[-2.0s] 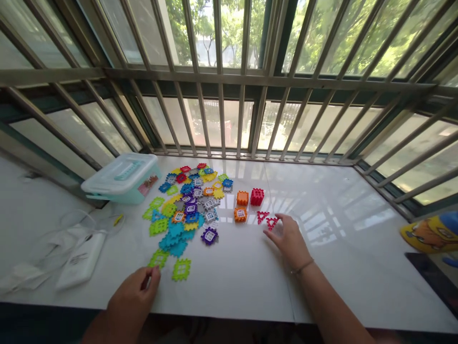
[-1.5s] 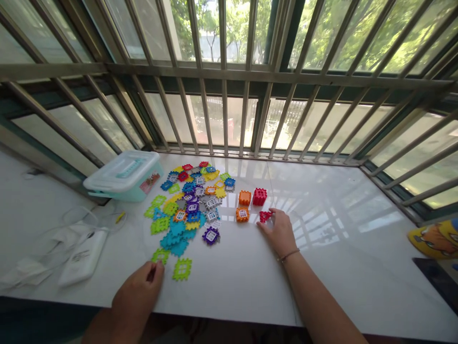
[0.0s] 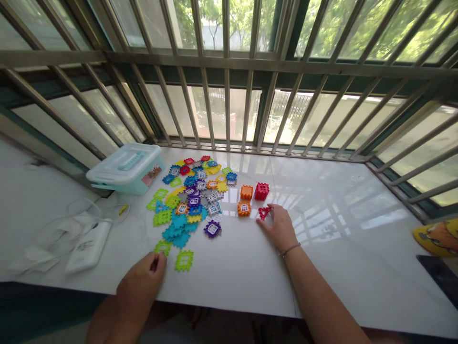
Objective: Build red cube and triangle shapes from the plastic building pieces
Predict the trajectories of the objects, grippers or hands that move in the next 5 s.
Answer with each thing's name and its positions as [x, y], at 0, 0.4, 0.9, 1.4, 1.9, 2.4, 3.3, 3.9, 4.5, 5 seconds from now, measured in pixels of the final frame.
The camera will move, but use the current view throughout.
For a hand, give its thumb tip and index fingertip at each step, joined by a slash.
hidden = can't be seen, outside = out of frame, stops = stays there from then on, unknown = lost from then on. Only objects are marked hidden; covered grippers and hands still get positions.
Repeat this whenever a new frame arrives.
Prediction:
left hand: [161, 256]/[157, 268] [161, 256]/[157, 269] [161, 256]/[156, 269] [161, 256]/[156, 269] [161, 256]/[156, 269] [161, 256]/[157, 269] [161, 256]/[157, 269] [196, 281]/[196, 293] outside unknown
right hand: [259, 217]/[267, 206] [259, 218]/[266, 206] [261, 218]/[267, 205] [261, 218]/[266, 205] [260, 219]/[266, 206] [260, 219]/[267, 205] [258, 216]/[267, 203] [230, 304]/[222, 301] unknown

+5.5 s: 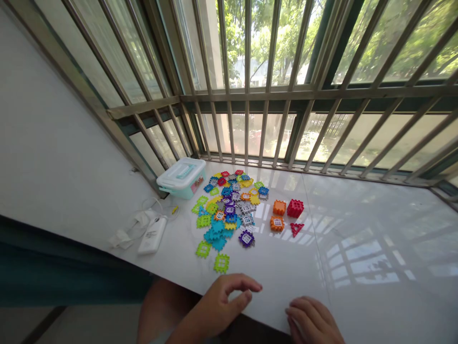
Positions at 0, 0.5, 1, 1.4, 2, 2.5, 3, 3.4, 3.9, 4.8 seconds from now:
turquoise square piece: hidden hidden hidden [225, 232] [261, 248] [278, 268] [279, 268] [280, 273] [323, 242] [315, 218]
lime green square piece: [222, 263] [222, 261] [223, 241] [222, 241] stops
left hand: [251, 293]/[259, 290] [227, 259]/[227, 238] [232, 239]/[225, 220] [228, 235]/[227, 224] [254, 270]/[261, 258] [262, 281]/[272, 280] [268, 291]/[276, 285] [265, 283]/[273, 280] [264, 280]/[270, 281] [263, 278]/[268, 281]
right hand: [295, 316]/[289, 305] [295, 302]/[297, 290] [297, 302]/[297, 290] [297, 302]/[298, 290] [296, 300]/[296, 290] [296, 295]/[295, 287] [276, 276]/[281, 261] [277, 279]/[283, 264] [318, 244]/[328, 236] [312, 221]/[319, 216]

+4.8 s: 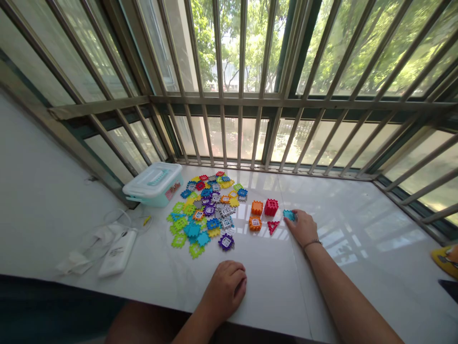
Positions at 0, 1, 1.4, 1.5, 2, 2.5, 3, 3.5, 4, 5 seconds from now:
blue square window piece: [213, 224] [213, 224] [213, 224] [213, 224] [213, 224] [215, 225] [257, 268] [257, 266] [257, 265] [292, 230]
left hand: [242, 280]/[247, 282] [212, 235]/[213, 226] [206, 229]/[209, 229] [206, 229]/[209, 230] [206, 233]/[208, 233] [213, 230]/[214, 220] [245, 267]/[262, 262] [211, 278]/[208, 288] [206, 279]/[202, 294] [206, 278]/[202, 292]
right hand: [287, 217]/[292, 212] [288, 216]/[293, 213] [289, 216]/[293, 213] [289, 216]/[293, 214] [289, 216]/[293, 214] [289, 216]/[293, 214] [289, 216]/[293, 214] [291, 215]/[295, 212] [263, 272]/[263, 253] [290, 232]/[297, 224]

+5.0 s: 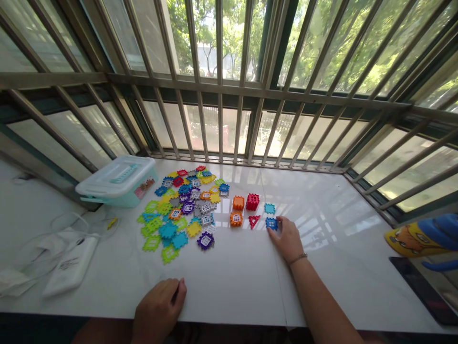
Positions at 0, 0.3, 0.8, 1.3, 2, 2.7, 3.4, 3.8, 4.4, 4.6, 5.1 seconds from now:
left hand: [182, 281]/[178, 297] [182, 282]/[177, 297] [182, 281]/[177, 297] [181, 282]/[177, 298] [181, 281]/[177, 298] [181, 281]/[177, 299] [178, 271]/[177, 279] [183, 238]/[170, 222] [176, 234]/[175, 224] [176, 234]/[173, 225] [172, 235]/[171, 225]

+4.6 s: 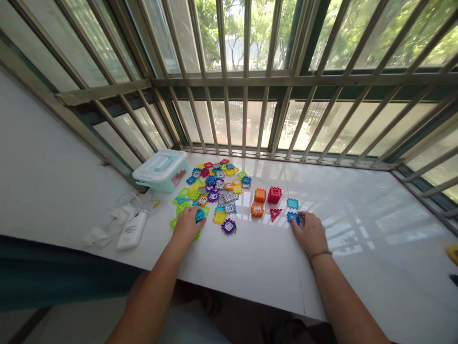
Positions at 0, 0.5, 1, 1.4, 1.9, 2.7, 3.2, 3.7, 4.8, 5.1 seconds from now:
turquoise square piece: [200, 215] [198, 214] [208, 219] [250, 242] [280, 251] [248, 232] [262, 231] [265, 235] [271, 235] [271, 234]
turquoise square piece: hidden hidden hidden [249, 261] [276, 268] [246, 251] [255, 255] stops
left hand: [203, 218]/[201, 209] [200, 218]/[199, 210] [214, 222]/[210, 219] [253, 249]/[249, 247] [280, 258]/[276, 255] [247, 239]/[243, 238] [248, 235]/[247, 242] [248, 233]/[249, 231] [245, 232]/[244, 227] [238, 231]/[238, 228]
right hand: [293, 219]/[298, 214] [294, 220]/[298, 214] [295, 220]/[298, 214] [295, 220]/[298, 214] [295, 220]/[298, 214] [295, 220]/[297, 215] [295, 220]/[298, 215] [266, 241]/[268, 227] [271, 240]/[270, 230] [267, 241]/[272, 227]

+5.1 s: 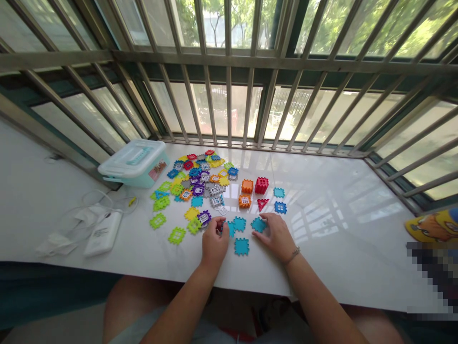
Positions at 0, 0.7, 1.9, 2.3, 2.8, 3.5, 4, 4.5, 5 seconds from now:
turquoise square piece: [258, 225] [259, 225] [259, 225] [260, 225] [260, 225] [261, 225] [261, 224] [271, 213] [281, 191]
left hand: [226, 223]/[225, 221] [233, 234]/[242, 229] [232, 234]/[242, 233] [239, 233]/[242, 231] [238, 233]/[241, 227] [236, 230]/[239, 226] [190, 251]/[191, 249] [187, 256]/[191, 253] [187, 256]/[190, 254]
right hand: [255, 231]/[259, 217] [264, 232]/[258, 218] [265, 234]/[258, 217] [265, 233]/[259, 216] [260, 232]/[258, 216] [256, 229]/[261, 216] [258, 229]/[265, 217] [270, 217]/[278, 208] [280, 191]/[290, 187]

